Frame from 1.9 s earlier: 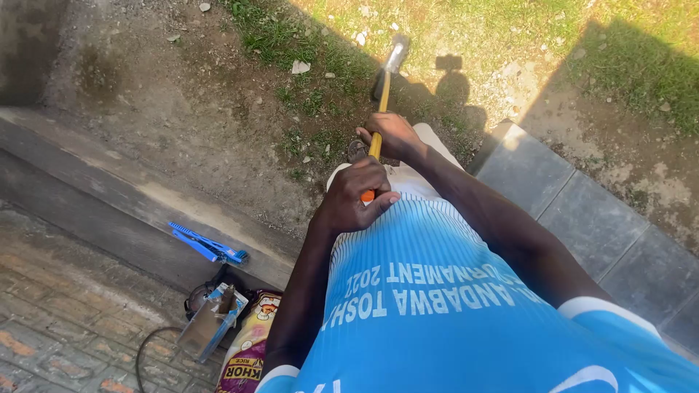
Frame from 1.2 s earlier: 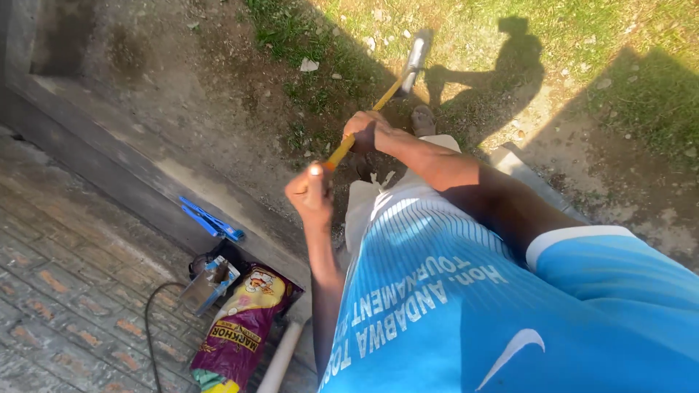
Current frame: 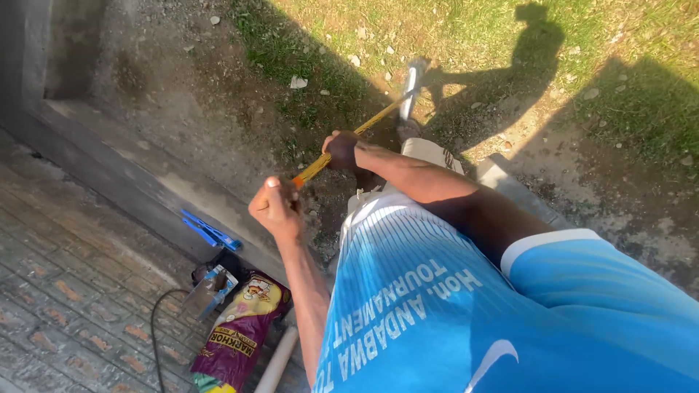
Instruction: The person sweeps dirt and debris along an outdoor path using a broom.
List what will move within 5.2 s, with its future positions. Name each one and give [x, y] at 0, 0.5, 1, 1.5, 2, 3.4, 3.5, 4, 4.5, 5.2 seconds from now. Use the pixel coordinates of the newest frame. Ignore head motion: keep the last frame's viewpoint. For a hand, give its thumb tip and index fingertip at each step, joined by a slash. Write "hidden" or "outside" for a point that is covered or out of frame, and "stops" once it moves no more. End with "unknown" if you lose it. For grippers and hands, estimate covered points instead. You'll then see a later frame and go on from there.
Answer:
yellow-handled broom: [377, 118] [374, 103] [360, 79] [353, 67] [323, 49] outside outside outside outside outside
left hand: [274, 178]/[291, 203] [320, 164]/[323, 188] [341, 166]/[336, 187] [327, 154]/[315, 172] [226, 114]/[236, 144] outside/[224, 38] outside/[245, 37] outside/[253, 15] outside outside
right hand: [332, 162]/[331, 158] [340, 142]/[347, 141] [337, 134]/[344, 133] [328, 106]/[337, 108] [295, 93]/[294, 91] [317, 48]/[322, 47] [303, 3]/[302, 8] [336, 33]/[344, 31] [357, 25]/[361, 24] outside

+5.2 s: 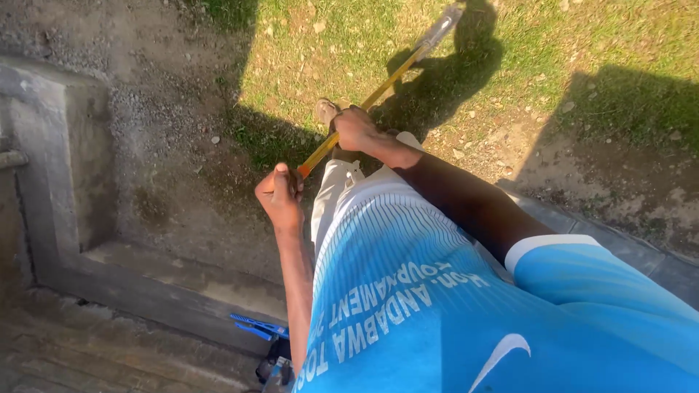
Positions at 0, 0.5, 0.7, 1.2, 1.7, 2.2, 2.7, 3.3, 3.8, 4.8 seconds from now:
yellow-handled broom: [382, 90] [346, 70] [302, 49] [179, 30] [203, 37] [233, 4] outside outside outside outside
left hand: [279, 161]/[290, 188] [220, 95]/[236, 120] [170, 98]/[192, 123] [153, 98]/[183, 121] [117, 110]/[154, 138] [110, 47]/[149, 80] [118, 9]/[155, 53] outside/[171, 28] outside outside
right hand: [346, 134]/[344, 131] [306, 107]/[309, 100] [271, 90]/[279, 85] [204, 91]/[212, 88] [216, 115]/[216, 111] [217, 69]/[221, 67] [248, 66]/[247, 62] [242, 42]/[247, 37] [260, 33]/[251, 25] outside

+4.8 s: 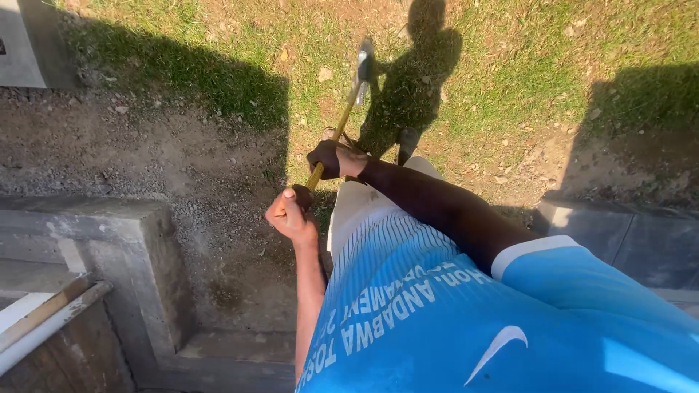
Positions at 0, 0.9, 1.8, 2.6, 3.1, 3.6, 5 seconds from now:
yellow-handled broom: [342, 122] [452, 124] [452, 106] [454, 69] [468, 58] [457, 28] [512, 26]
left hand: [291, 188]/[303, 206] [387, 185]/[389, 203] [415, 131]/[409, 155] [397, 131]/[388, 154] [417, 110]/[389, 135] [438, 61]/[417, 85] [484, 41]/[464, 81]
right hand: [314, 174]/[314, 170] [387, 163]/[386, 158] [388, 131]/[393, 130] [384, 104]/[382, 103] [385, 106]/[387, 100] [384, 80]/[393, 79] [423, 77]/[425, 71]

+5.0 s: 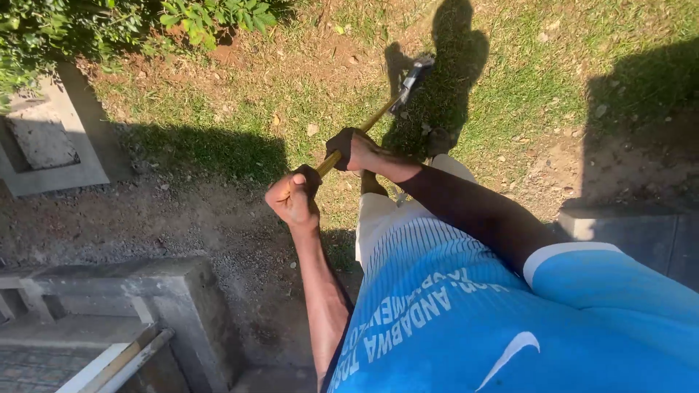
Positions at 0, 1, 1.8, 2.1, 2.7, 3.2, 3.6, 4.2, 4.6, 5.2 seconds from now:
yellow-handled broom: [371, 121] [488, 132] [473, 111] [516, 109] [522, 98] [495, 49] [554, 19] outside outside outside
left hand: [296, 173]/[307, 194] [380, 151]/[381, 170] [430, 167]/[422, 186] [439, 141]/[429, 168] [411, 95]/[408, 122] [473, 108]/[459, 128] [513, 30]/[496, 56] outside outside outside
right hand: [332, 161]/[332, 156] [404, 161]/[415, 157] [416, 159]/[421, 152] [427, 144]/[435, 140] [423, 123]/[432, 120] [424, 103]/[431, 97] [461, 69]/[469, 60] [518, 9]/outside outside [612, 12]/[628, 8]

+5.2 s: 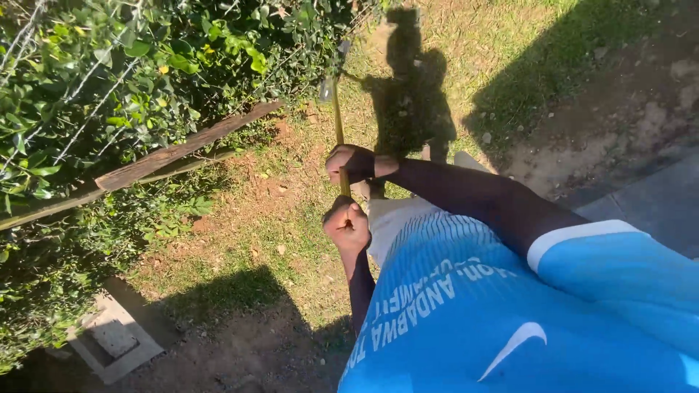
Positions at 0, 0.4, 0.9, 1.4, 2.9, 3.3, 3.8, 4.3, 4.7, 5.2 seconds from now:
yellow-handled broom: [339, 129] [378, 130] [372, 112] [416, 113] [443, 53] [453, 75] [435, 82] [415, 90] [416, 109] [412, 92]
left hand: [355, 203]/[352, 220] [319, 210]/[331, 229] [316, 180]/[328, 203] [329, 170]/[338, 191] [412, 108]/[410, 131] [385, 114]/[387, 142] [417, 148]/[410, 168] [406, 144]/[401, 165] [375, 147]/[376, 171] [397, 150]/[396, 176]
right hand: [331, 181]/[342, 172] [344, 185]/[346, 181] [336, 165]/[335, 160] [370, 156]/[373, 152] [392, 105]/[391, 102] [398, 121]/[394, 116] [391, 133]/[395, 128] [382, 147]/[383, 142] [380, 153]/[382, 147] [378, 149]/[384, 141]

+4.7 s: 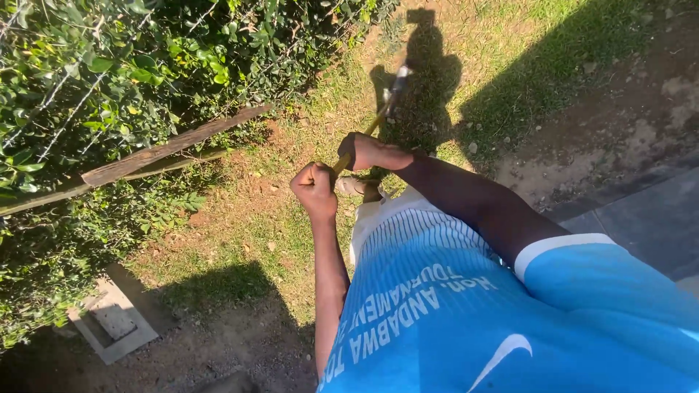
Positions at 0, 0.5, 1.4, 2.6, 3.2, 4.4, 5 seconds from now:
yellow-handled broom: [372, 128] [364, 113] [398, 138] [372, 237] [381, 281] [485, 258] [516, 255]
left hand: [320, 165]/[320, 186] [336, 169]/[333, 193] [293, 180]/[304, 194] [358, 312]/[368, 325] [392, 358]/[398, 372] [486, 336]/[495, 349] [464, 349]/[479, 360]
right hand: [345, 165]/[348, 159] [340, 162]/[347, 154] [349, 179]/[365, 171] [364, 267]/[368, 264] [380, 309]/[385, 300] [464, 290]/[466, 282] [476, 296]/[477, 289]

